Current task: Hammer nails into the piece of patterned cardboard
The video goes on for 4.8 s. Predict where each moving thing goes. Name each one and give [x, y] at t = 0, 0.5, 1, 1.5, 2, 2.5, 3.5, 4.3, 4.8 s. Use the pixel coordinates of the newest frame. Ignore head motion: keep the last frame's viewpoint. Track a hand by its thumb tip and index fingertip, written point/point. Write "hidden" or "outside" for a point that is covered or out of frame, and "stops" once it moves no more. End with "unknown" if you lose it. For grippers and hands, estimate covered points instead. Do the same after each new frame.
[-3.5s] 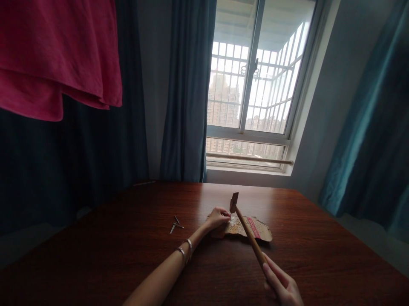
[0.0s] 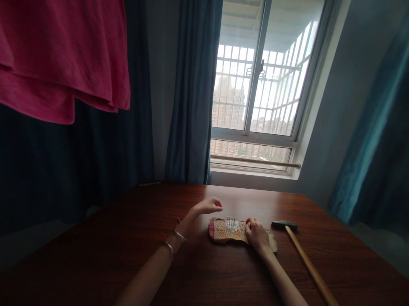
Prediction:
small steel nail: hidden [179, 222] [190, 214] [200, 208] [238, 216] [242, 215] [237, 220] [235, 221] [236, 223]
left hand: [221, 212]/[220, 210] [189, 218]/[184, 215] [187, 220]/[184, 215] [199, 210]/[197, 212] [238, 217]/[238, 218] [243, 215]/[242, 216] [232, 212]/[232, 210] [235, 223]/[236, 216] [237, 222]/[237, 220]
right hand: [249, 224]/[248, 225] [250, 224]/[248, 224] [249, 224]/[247, 224] [250, 222]/[247, 221] [242, 218]/[239, 218] [243, 217]/[240, 213] [240, 219]/[237, 218] [239, 222]/[235, 221] [238, 224]/[235, 226]

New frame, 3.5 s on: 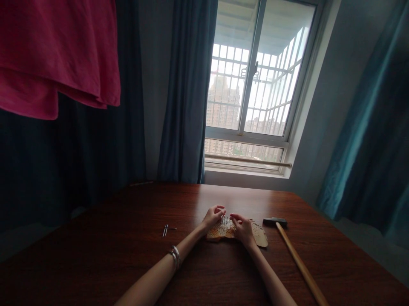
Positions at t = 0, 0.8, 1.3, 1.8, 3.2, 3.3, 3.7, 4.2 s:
wooden-handled hammer: [293, 251] [293, 251] [293, 251] [293, 251] [287, 240] [284, 236] [250, 232] [248, 229]
left hand: [225, 210]/[225, 208] [228, 220]/[229, 214] [230, 220]/[229, 218] [229, 220]/[229, 219] stops
right hand: [233, 217]/[229, 216] [232, 220]/[228, 219] [230, 221]/[228, 223] [231, 222]/[228, 223] [298, 265]/[297, 267] [293, 263]/[292, 263] [268, 262]/[262, 253] [261, 257]/[257, 249]

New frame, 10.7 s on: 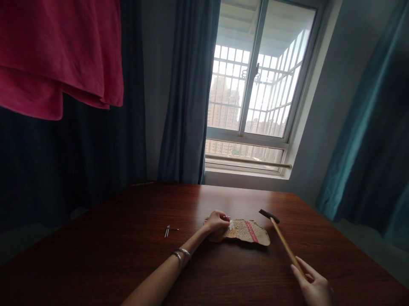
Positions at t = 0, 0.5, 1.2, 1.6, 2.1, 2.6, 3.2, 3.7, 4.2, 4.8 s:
wooden-handled hammer: [284, 241] [288, 243] [287, 245] [290, 248] stops
small steel nail: [174, 229] [174, 229] [174, 229] [174, 229] [174, 229] [174, 229] [179, 225] [183, 222] [198, 226] [220, 233]
left hand: [229, 224]/[230, 223] [228, 214]/[229, 214] [223, 207]/[227, 213] [224, 207]/[227, 214] [223, 208]/[227, 213] [197, 213]/[197, 216] [177, 229]/[180, 232] [177, 225]/[180, 229] unknown
right hand: [293, 264]/[296, 260] [298, 266]/[301, 263] [299, 269]/[302, 260] [253, 220]/[249, 218] [243, 225]/[239, 225] [242, 225]/[237, 225] [241, 226]/[237, 225] [241, 225]/[236, 224] [235, 224]/[232, 225] [223, 228]/[220, 231]

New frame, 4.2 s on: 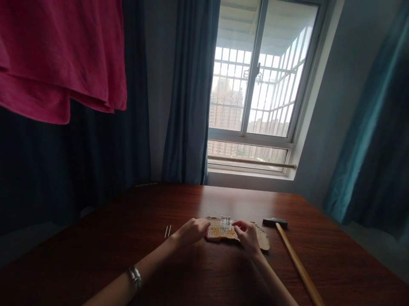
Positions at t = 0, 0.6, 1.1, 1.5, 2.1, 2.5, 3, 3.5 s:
small steel nail: [198, 227] [220, 234] [224, 230] [239, 216] [232, 219] stops
small steel nail: [166, 231] [159, 234] [153, 238] [143, 249] stops
right hand: [235, 225]/[232, 226] [222, 228]/[220, 232] [225, 226]/[223, 229] [239, 218]/[238, 218] [235, 219]/[232, 219] [234, 219]/[230, 218] [233, 221]/[230, 222] [233, 223]/[231, 225]

